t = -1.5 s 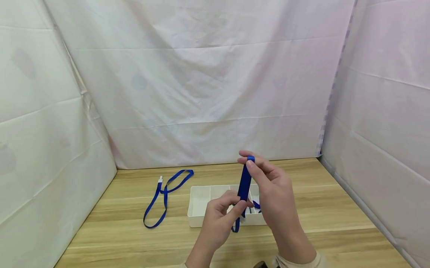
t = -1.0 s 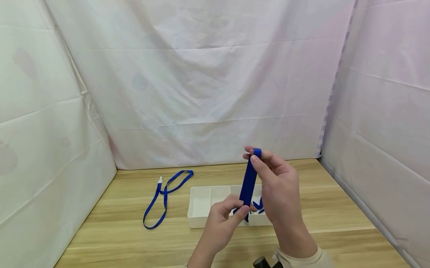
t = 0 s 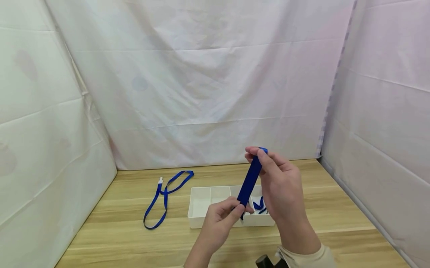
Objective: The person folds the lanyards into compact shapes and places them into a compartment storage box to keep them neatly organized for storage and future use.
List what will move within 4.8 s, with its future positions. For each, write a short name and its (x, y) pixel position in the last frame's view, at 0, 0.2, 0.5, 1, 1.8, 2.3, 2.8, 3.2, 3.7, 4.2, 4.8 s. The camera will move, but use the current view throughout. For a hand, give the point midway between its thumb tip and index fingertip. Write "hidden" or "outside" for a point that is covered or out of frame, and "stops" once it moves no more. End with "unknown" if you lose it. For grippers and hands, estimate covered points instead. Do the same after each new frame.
blue lanyard with white clip: (249, 185) (249, 181) (249, 183) (249, 188) (237, 199) (238, 197) (238, 196) (238, 192) (221, 181) (219, 184) (210, 183)
left hand: (249, 210) (247, 210) (249, 215) (236, 222) (243, 182) (234, 186) (241, 193) (244, 201) (228, 186) (226, 186) (210, 176)
right hand: (255, 152) (258, 148) (250, 151) (248, 156) (230, 171) (229, 172) (228, 171) (231, 167) (230, 201) (241, 193) (244, 215)

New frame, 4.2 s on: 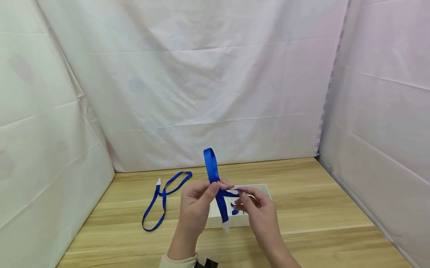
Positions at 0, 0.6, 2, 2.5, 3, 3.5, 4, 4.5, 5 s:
blue lanyard with white clip: (216, 185) (207, 184) (211, 181) (212, 182) (213, 182) (211, 182) (211, 182) (209, 182) (216, 184)
left hand: (223, 186) (207, 177) (210, 173) (213, 172) (215, 173) (213, 172) (214, 174) (212, 171) (219, 174)
right hand: (239, 193) (242, 215) (247, 198) (235, 209) (236, 209) (232, 211) (230, 214) (236, 215) (229, 205)

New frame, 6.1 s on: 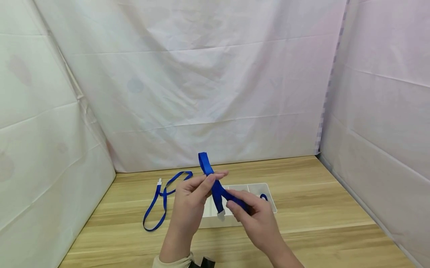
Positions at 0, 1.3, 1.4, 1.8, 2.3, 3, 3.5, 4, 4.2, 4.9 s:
blue lanyard with white clip: (217, 187) (209, 186) (209, 186) (209, 186) (213, 188) (209, 182) (211, 183) stops
left hand: (220, 176) (211, 171) (211, 171) (212, 172) (216, 174) (213, 171) (214, 172) stops
right hand: (228, 201) (233, 220) (231, 223) (230, 222) (230, 223) (229, 217) (231, 214) (229, 225) stops

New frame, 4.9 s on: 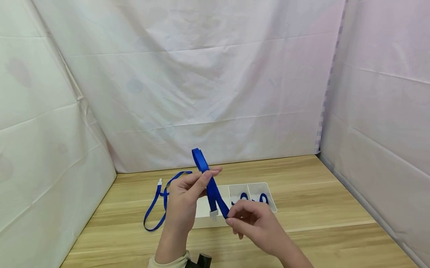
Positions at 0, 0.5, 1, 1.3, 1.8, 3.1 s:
left hand: (214, 172) (219, 176) (221, 176) (222, 175) (217, 169) (204, 159)
right hand: (229, 222) (229, 219) (224, 210) (220, 218) (221, 223) (227, 229)

